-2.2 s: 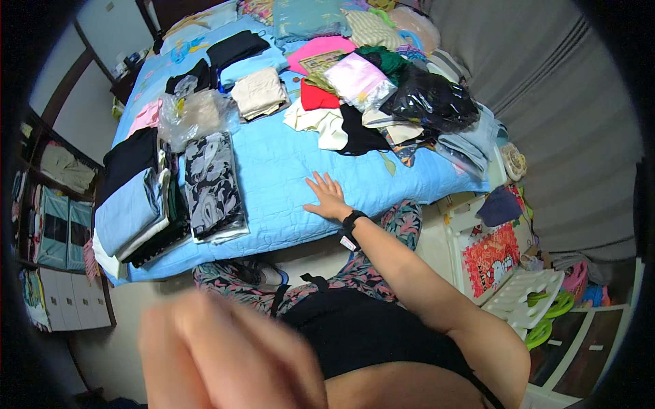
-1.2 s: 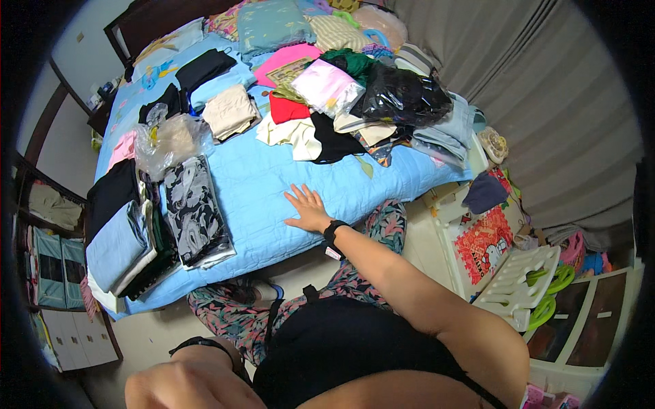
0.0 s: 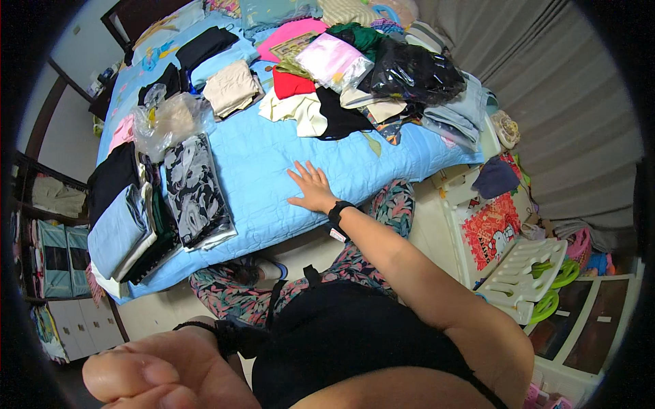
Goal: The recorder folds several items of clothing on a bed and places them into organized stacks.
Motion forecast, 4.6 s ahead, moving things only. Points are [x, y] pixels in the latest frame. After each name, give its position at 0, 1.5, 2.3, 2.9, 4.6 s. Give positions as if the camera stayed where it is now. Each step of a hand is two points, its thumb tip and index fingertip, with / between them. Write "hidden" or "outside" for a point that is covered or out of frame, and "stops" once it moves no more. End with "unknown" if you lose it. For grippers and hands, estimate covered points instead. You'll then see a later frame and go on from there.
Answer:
red garment: [292, 84] [258, 72] [206, 126] [165, 270] [255, 191]
cream white garment: [297, 110] [297, 110] [297, 110] [297, 110] [285, 130]
right hand: [289, 201]/[290, 171] [295, 85]/[307, 84] [306, 151]/[303, 152] [274, 208]/[278, 209] [297, 130]/[301, 129]

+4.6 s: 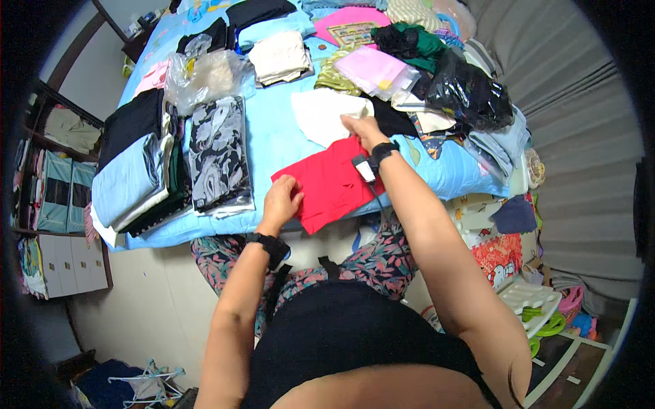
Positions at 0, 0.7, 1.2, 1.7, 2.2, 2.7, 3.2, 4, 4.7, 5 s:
red garment: [327, 184] [324, 184] [306, 162] [313, 163] [338, 167] [340, 169] [350, 171] [339, 148] [354, 136] [348, 138]
cream white garment: [327, 113] [342, 97] stops
left hand: [301, 194]/[296, 188] [288, 205]/[293, 193] [243, 141]/[231, 135] [281, 173]/[260, 176] [280, 152]/[279, 158] [259, 145]/[236, 140] [295, 160]/[294, 165] [267, 124]/[269, 120] [264, 131]/[256, 120] [268, 153]/[261, 145]
right hand: [341, 117]/[343, 116] [363, 178]/[344, 159] [350, 115]/[353, 111] [332, 152]/[335, 153] [445, 145]/[441, 138] [457, 155]/[450, 150] [466, 149]/[456, 145] [423, 142]/[436, 138] [444, 77]/[443, 73] [425, 107]/[431, 96]

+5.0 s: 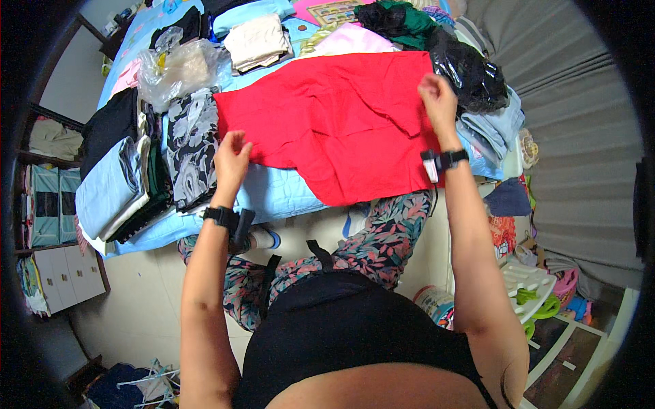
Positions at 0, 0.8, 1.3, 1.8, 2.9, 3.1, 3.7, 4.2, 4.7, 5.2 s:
red garment: [336, 123] [344, 126] [349, 130] [325, 144] [329, 172] [342, 168] [345, 183] [353, 182] [328, 215] [347, 249]
left hand: [251, 144]/[243, 135] [260, 122]/[259, 121] [285, 143]/[271, 139] [215, 184]/[212, 185] [213, 167]/[217, 156] [207, 163]/[213, 150] [268, 254]/[270, 246] [317, 197]/[319, 186] [348, 157]/[353, 157] [294, 291]/[304, 286]
right hand: [418, 88]/[425, 77] [449, 131]/[442, 126] [447, 155]/[443, 155] [454, 161]/[449, 161] [415, 131]/[413, 135] [444, 115]/[439, 114] [441, 185]/[437, 183] [434, 171]/[431, 162] [378, 261]/[396, 248] [446, 239]/[437, 229]

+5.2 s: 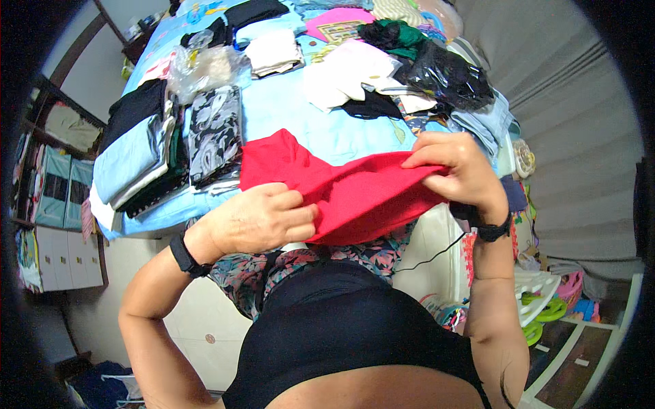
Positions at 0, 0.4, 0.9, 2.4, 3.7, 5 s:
red garment: [343, 192] [311, 212] [248, 259] [284, 231] [270, 187] [290, 166]
left hand: [294, 232]/[303, 226] [218, 214]/[213, 211] [179, 308]/[165, 300] [293, 200]/[287, 198] [169, 188]/[165, 182] [184, 154]/[183, 148]
right hand: [427, 174]/[417, 164] [391, 195]/[376, 191] [340, 190]/[330, 185] [297, 183]/[287, 161] [395, 111]/[388, 102] [383, 97]/[383, 77]

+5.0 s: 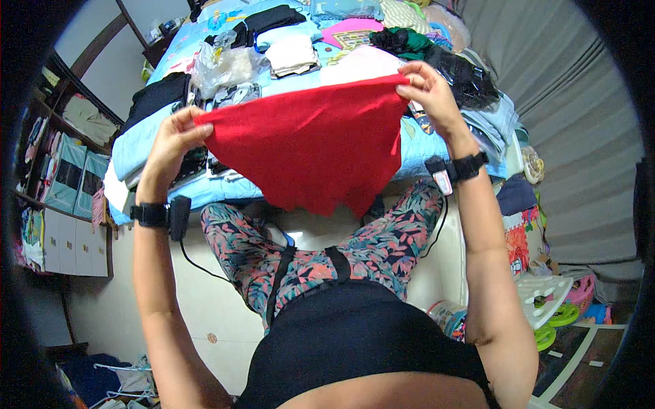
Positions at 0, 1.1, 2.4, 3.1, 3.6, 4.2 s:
red garment: [312, 143] [320, 145] [322, 151] stops
left hand: [209, 125]/[208, 121] [254, 120]/[258, 117] [265, 181]/[267, 187] [312, 122]/[310, 119] [337, 103]/[335, 106] [342, 107]/[336, 108]
right hand: [399, 85]/[399, 67] [376, 104]/[372, 99] [384, 152]/[385, 151] [370, 147]/[365, 146] [368, 158]/[367, 160] [371, 169]/[372, 174]

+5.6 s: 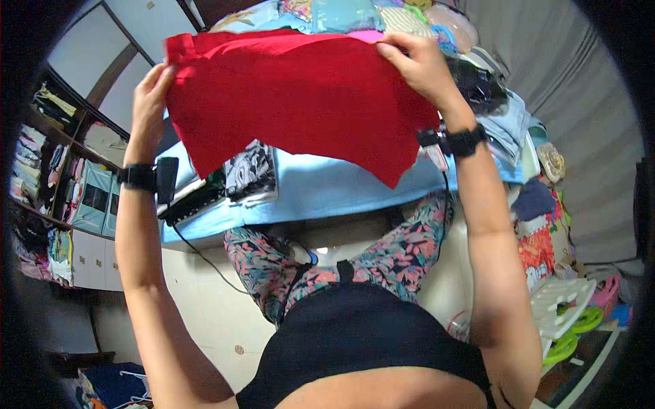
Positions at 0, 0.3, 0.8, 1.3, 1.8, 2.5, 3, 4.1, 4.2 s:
red garment: [297, 97] [289, 121] [307, 181] [304, 195] [311, 194] [305, 181] [306, 186] [295, 180] [300, 178]
left hand: [168, 74]/[176, 73] [194, 91]/[202, 94] [298, 231]/[303, 223] [291, 250]/[282, 248] [310, 198]/[309, 196] [304, 198]/[300, 202] [263, 160]/[260, 156] [346, 186]/[347, 158] [349, 188]/[350, 168]
right hand: [372, 48]/[370, 45] [363, 103]/[362, 105] [322, 230]/[322, 228] [337, 242]/[339, 235] [337, 238]/[336, 233] [327, 213]/[317, 201] [346, 177]/[348, 175] [363, 178]/[360, 172] [364, 183]/[359, 177]

